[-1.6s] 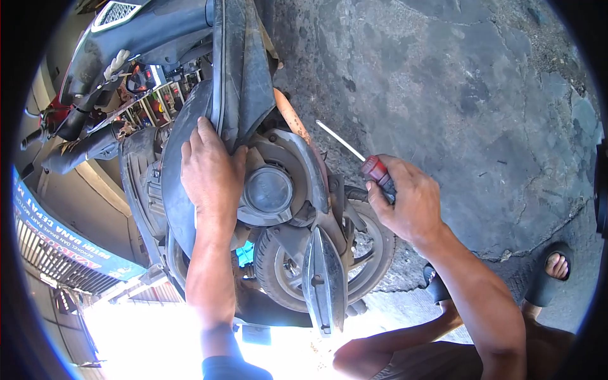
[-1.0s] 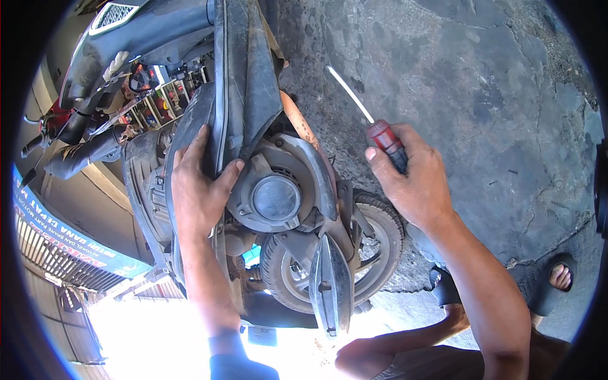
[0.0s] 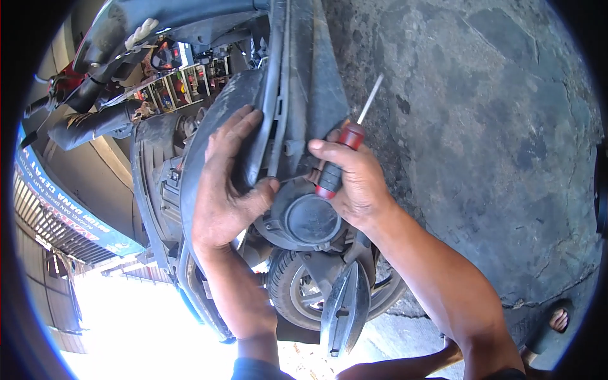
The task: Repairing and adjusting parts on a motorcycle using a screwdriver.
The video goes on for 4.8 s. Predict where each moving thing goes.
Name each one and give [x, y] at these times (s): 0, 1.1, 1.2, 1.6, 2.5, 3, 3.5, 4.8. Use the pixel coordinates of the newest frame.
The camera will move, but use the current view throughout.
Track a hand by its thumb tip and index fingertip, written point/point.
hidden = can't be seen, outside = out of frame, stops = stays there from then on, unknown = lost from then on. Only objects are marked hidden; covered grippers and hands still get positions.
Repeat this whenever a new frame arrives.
red-handled screwdriver: [351, 136] [345, 133] [344, 133] [336, 133] outside outside hidden [257, 113]
left hand: [269, 189]/[256, 117] [282, 176]/[266, 116] [277, 175]/[262, 118] [278, 172]/[262, 116] outside [308, 323]/[313, 326] [292, 281]/[298, 283] [229, 90]/[231, 91]
right hand: [314, 143]/[330, 140] [310, 144]/[317, 142] [305, 145]/[314, 144] [305, 147]/[310, 149] unknown

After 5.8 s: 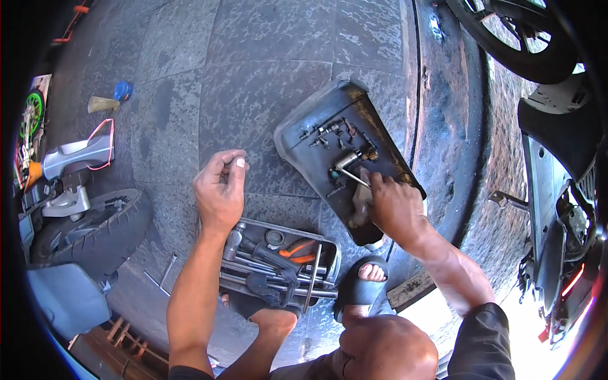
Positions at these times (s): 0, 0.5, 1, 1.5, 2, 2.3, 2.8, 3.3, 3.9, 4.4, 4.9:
red-handled screwdriver: [366, 185] [468, 227] [441, 228] [447, 230] [444, 218] [438, 218] [437, 225] [436, 222] [447, 222] [443, 227] [438, 229]
small clear plastic bag: [363, 198] [458, 218] [430, 223] [437, 225] [434, 218] [428, 220] [430, 226] [429, 220] [437, 219] [433, 221] [429, 226]
small metal ring clip: hidden hidden [350, 127] [350, 127] [350, 127] [350, 127] [340, 127] [326, 127] [309, 199] [315, 216] [319, 218]
small metal cylinder part: [348, 160] [351, 157] [370, 176] [370, 183] stops
left hand: [236, 158]/[240, 152] [343, 161]/[329, 157] [350, 193]/[351, 183] [350, 143]/[342, 136] [295, 88]/[314, 95] [339, 123]/[334, 112] [343, 129]/[331, 119] [328, 131]/[310, 137] [305, 199]/[299, 196] [311, 217]/[307, 211] [310, 218]/[311, 206]
right hand: [377, 201]/[381, 183] [447, 227]/[452, 216] [417, 238]/[424, 221] [422, 239]/[429, 223] [419, 234]/[427, 218] [415, 236]/[424, 225] [417, 241]/[425, 232] [415, 237]/[425, 226] [421, 234]/[437, 210] [420, 242]/[442, 207] [415, 243]/[435, 214]

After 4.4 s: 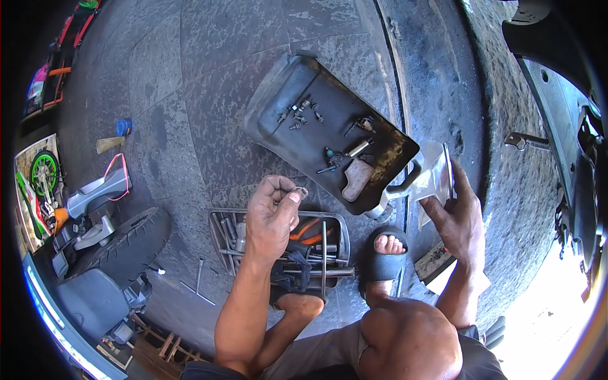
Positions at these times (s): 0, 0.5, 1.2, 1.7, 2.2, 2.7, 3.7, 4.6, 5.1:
red-handled screwdriver: [450, 180] [445, 185] [413, 180] [407, 180] [406, 181] [407, 180] [352, 218] outside hidden
small clear plastic bag: [430, 175] [427, 182] [394, 182] [388, 181] [389, 183] [386, 180] [354, 154] stops
small metal ring clip: [300, 192] [305, 193] [306, 183] [306, 172] [313, 166] [326, 149] hidden hidden hidden
left hand: [296, 194]/[293, 188] [296, 195]/[296, 183] [295, 193]/[293, 184] [298, 185]/[296, 178] [304, 178]/[303, 172] [298, 176]/[304, 169] [311, 192]/[319, 179] outside outside
right hand: [425, 202]/[446, 159] [420, 205]/[440, 168] [387, 211]/[407, 162] [378, 209]/[402, 164] [379, 211]/[400, 165] [373, 209]/[401, 161] [356, 231]/[361, 220] outside unknown

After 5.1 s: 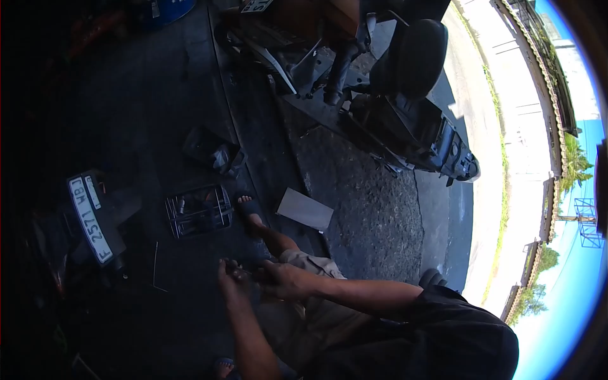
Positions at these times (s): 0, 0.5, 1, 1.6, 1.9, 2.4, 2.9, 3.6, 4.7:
red-handled screwdriver: [258, 275] [314, 263] [399, 182] [471, 218] [490, 199] [504, 158] [482, 99] [384, 95] [377, 89]
left hand: [220, 259]/[226, 259] [249, 233]/[257, 235] [334, 194]/[343, 192] [450, 202]/[451, 204] [481, 182]/[480, 182] [493, 148]/[493, 148] [471, 99]/[470, 99] [385, 96]/[383, 99] [379, 92]/[374, 94]
right hand: [263, 285]/[257, 262] [322, 271]/[313, 251] [410, 187]/[400, 179] [477, 223]/[469, 213] [496, 206]/[492, 200] [509, 162]/[506, 158] [486, 99]/[482, 95] [385, 90]/[380, 93] [378, 87]/[373, 88]

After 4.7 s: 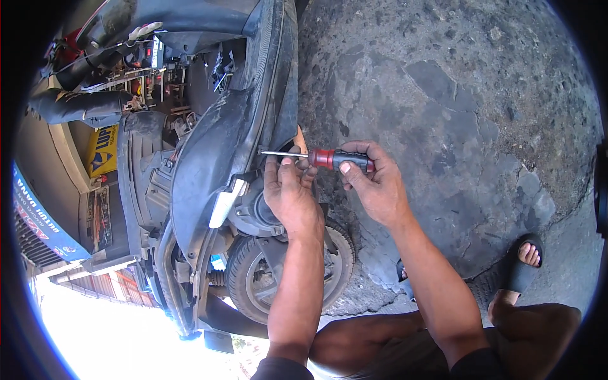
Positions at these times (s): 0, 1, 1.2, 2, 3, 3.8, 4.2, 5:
red-handled screwdriver: [320, 158] [325, 161] [325, 157] [327, 149] [514, 239] outside outside outside
left hand: [284, 157]/[281, 147] [290, 145]/[306, 155] [292, 141]/[307, 146] [286, 149]/[303, 149] unknown
right hand: [343, 161]/[346, 150] [350, 159]/[347, 158] [356, 158]/[353, 149] [336, 166]/[341, 147] [512, 241]/[520, 255] outside outside outside

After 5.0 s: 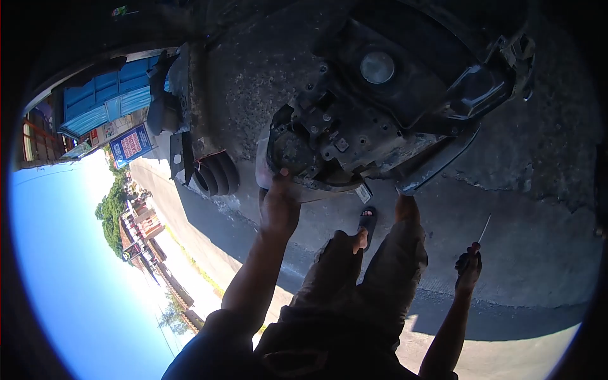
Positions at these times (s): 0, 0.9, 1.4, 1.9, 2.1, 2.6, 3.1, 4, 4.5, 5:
red-handled screwdriver: [475, 247] [428, 238] [385, 179] [396, 188] [397, 75] [400, 22] [377, 41] [327, 239] [291, 168] [293, 160]
left hand: [287, 170]/[282, 143] [285, 151]/[322, 138] [297, 152]/[324, 139] [295, 164]/[329, 145] [302, 181]/[332, 177] [269, 181]/[275, 180] [302, 143]/[307, 138] [242, 139]/[328, 141] [280, 142]/[328, 141] [284, 146]/[322, 147]
right hand: [475, 248]/[468, 249] [413, 237]/[424, 233] [365, 169]/[388, 178] [381, 181]/[401, 183] [383, 80]/[409, 84] [408, 39]/[414, 63] [376, 57]/[382, 60] [310, 236]/[325, 251] [286, 174]/[282, 180] [288, 167]/[285, 171]

